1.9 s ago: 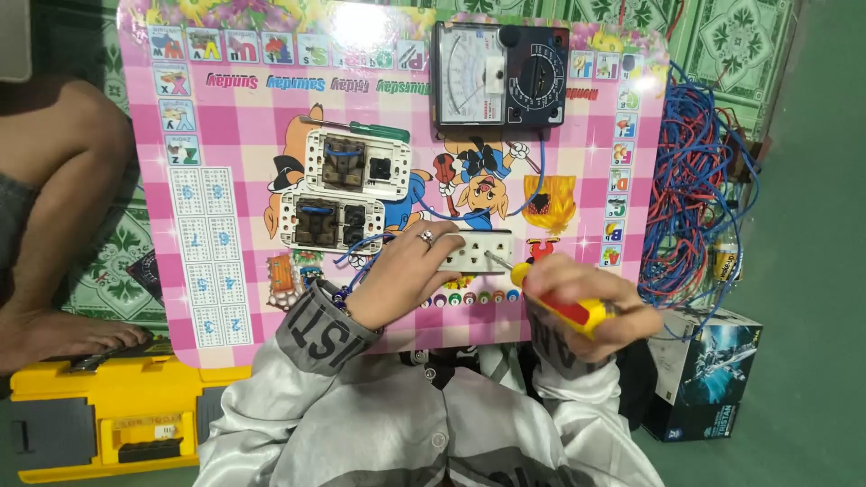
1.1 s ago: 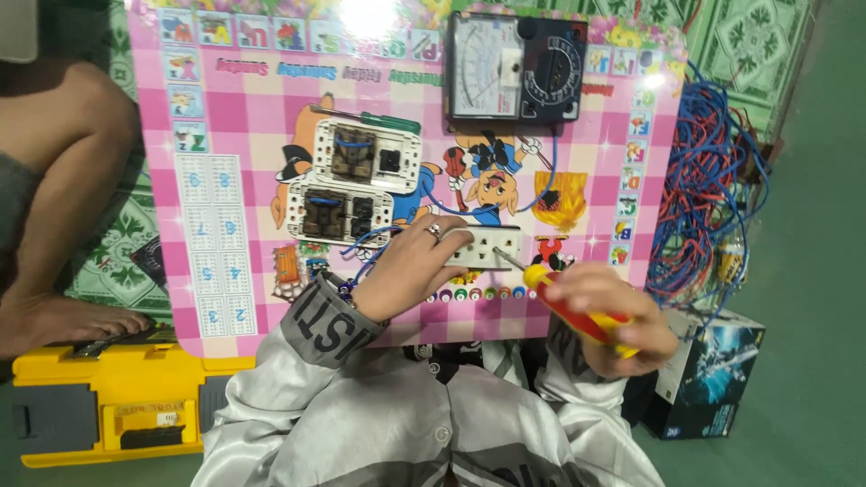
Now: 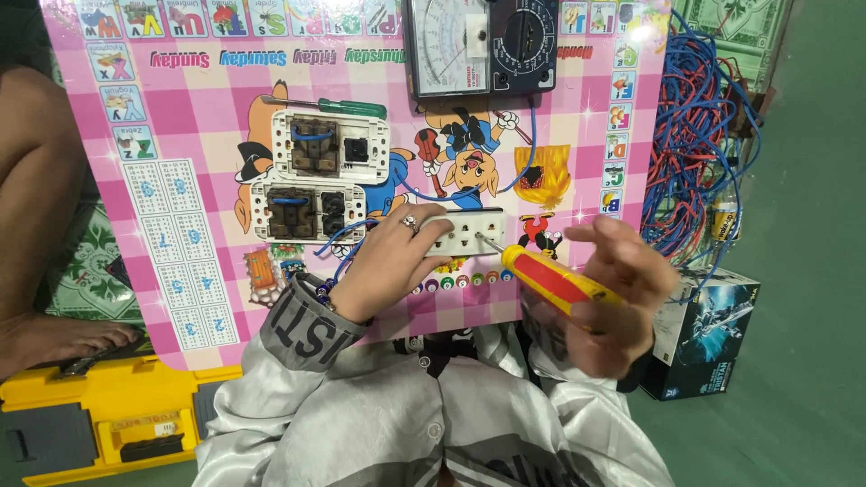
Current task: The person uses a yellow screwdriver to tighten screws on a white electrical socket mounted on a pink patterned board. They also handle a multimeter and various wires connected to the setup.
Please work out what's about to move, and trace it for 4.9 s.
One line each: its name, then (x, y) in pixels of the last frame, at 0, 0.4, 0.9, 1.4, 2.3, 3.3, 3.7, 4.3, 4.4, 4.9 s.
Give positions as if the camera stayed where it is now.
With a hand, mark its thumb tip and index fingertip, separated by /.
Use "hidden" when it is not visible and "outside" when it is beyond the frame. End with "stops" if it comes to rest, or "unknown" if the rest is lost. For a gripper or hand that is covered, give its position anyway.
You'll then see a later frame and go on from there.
yellow and red screwdriver: (540, 273) (552, 257) (543, 273) (542, 275) (548, 287) (536, 279) (539, 267) (533, 277) (535, 273) (546, 271)
right hand: (572, 341)/(573, 313) (606, 320)/(606, 281) (588, 332)/(586, 300) (546, 308)/(567, 291) (573, 329)/(612, 324) (617, 328)/(593, 313) (643, 342)/(597, 301) (568, 338)/(568, 327) (554, 314)/(574, 314) (553, 298)/(614, 297)

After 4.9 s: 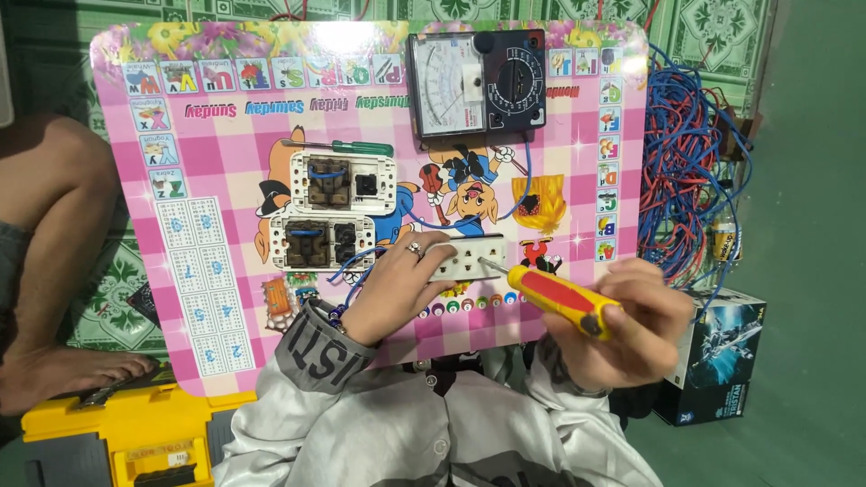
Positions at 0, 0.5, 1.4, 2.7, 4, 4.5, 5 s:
right hand: (551, 316)/(607, 313) (567, 320)/(587, 327) (590, 365)/(592, 316) (619, 350)/(604, 289) (566, 296)/(572, 296) (553, 346)/(600, 325) (548, 336)/(604, 343)

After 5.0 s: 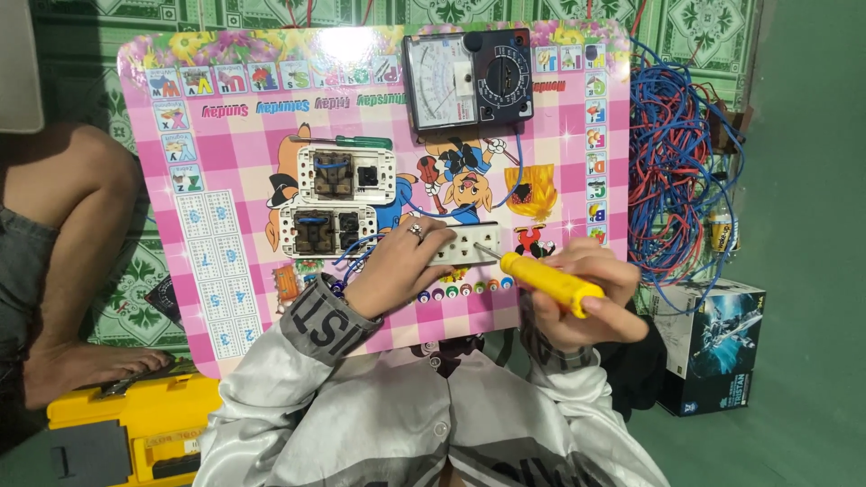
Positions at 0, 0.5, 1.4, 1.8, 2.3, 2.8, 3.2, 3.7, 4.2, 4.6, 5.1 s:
yellow and red screwdriver: (534, 276) (528, 266) (547, 254) (544, 262) (531, 267) (534, 274) (535, 265) (544, 267) (526, 263) (522, 269) (532, 273)
left hand: (451, 267)/(453, 236) (452, 265)/(454, 235) (451, 266)/(454, 235) (451, 266)/(454, 235) (451, 266)/(453, 235) (454, 266)/(455, 236) (455, 266)/(455, 235) (455, 266)/(458, 235) (488, 251)/(496, 248) (484, 258)/(515, 247) (496, 257)/(505, 251)
right hand: (538, 303)/(588, 306) (532, 300)/(565, 267) (574, 297)/(594, 257) (567, 283)/(595, 270) (552, 303)/(575, 267) (589, 344)/(574, 274) (555, 301)/(571, 295) (562, 275)/(592, 285) (556, 310)/(571, 247) (560, 316)/(531, 276) (545, 305)/(532, 258)

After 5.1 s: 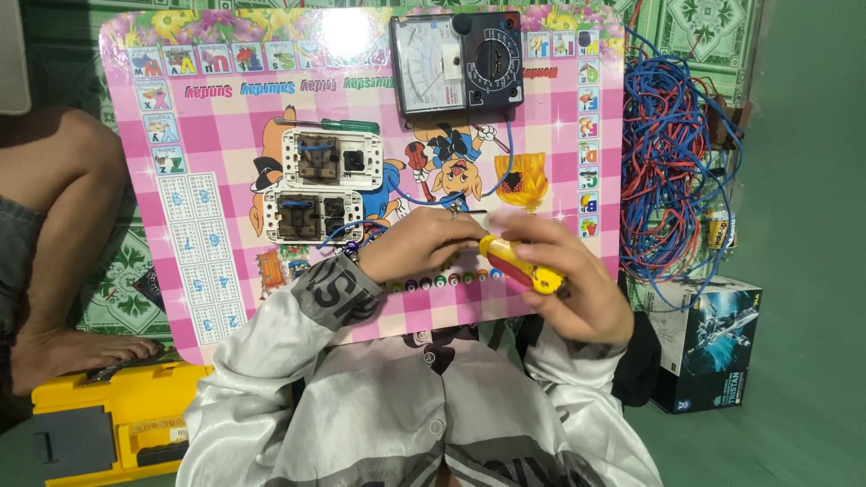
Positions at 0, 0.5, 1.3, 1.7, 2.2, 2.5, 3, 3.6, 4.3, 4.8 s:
right hand: (522, 293)/(510, 245) (524, 281)/(524, 238) (529, 304)/(524, 242) (532, 306)/(529, 234) (515, 286)/(533, 244) (506, 291)/(539, 244) (585, 347)/(542, 236) (514, 277)/(553, 247) (525, 292)/(556, 270) (530, 284)/(565, 268)

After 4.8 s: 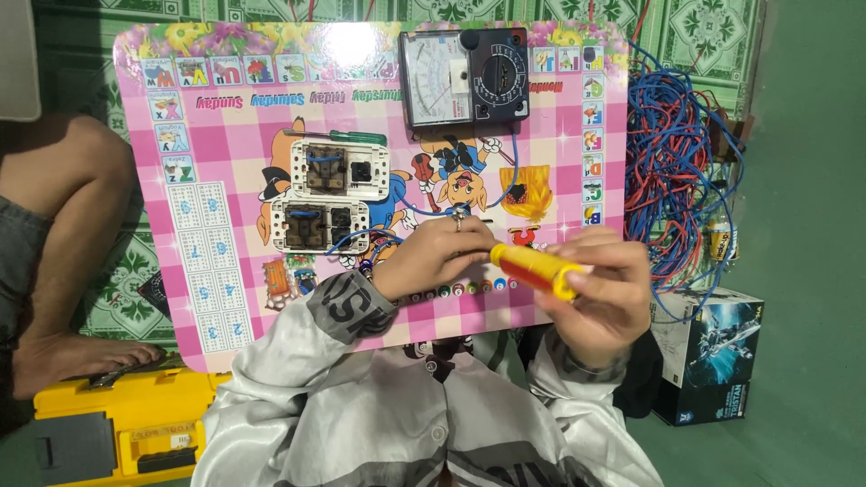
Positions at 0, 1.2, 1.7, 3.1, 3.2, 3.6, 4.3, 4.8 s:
yellow and red screwdriver: (524, 265) (528, 281) (531, 282) (543, 282) (541, 278) (532, 263) (519, 256) (517, 260)
right hand: (537, 295)/(572, 280) (555, 320)/(573, 304) (586, 334)/(558, 296) unknown

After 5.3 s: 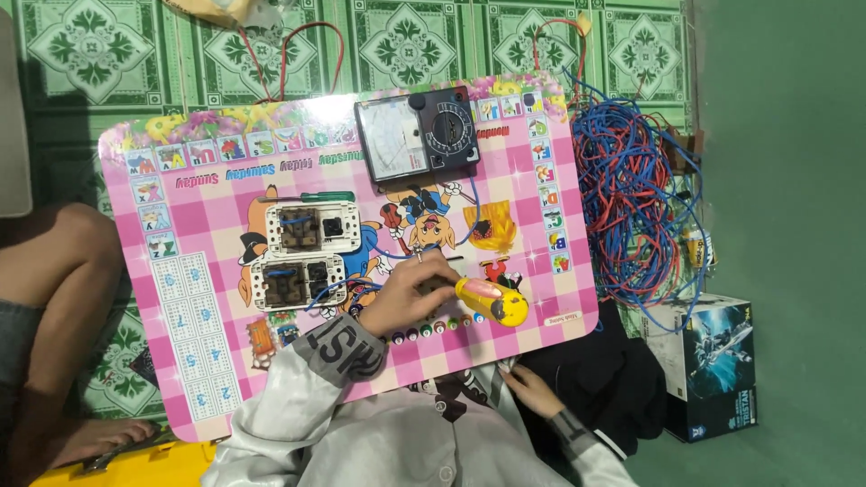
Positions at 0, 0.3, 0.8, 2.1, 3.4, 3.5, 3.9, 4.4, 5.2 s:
left hand: (455, 289)/(459, 281) (454, 289)/(459, 283) (457, 292)/(461, 290) (456, 297)/(464, 285) (450, 291)/(463, 298) (450, 293)/(464, 290) (456, 292)/(470, 287) (459, 297)/(467, 288) (466, 310)/(475, 290)
right hand: (500, 371)/(497, 363) (512, 364)/(543, 384) (531, 402)/(549, 318) (497, 320)/(481, 306) (461, 331)/(472, 322) (459, 312)/(465, 302) (529, 392)/(472, 364) (497, 294)/(487, 310) (533, 305)/(516, 316)

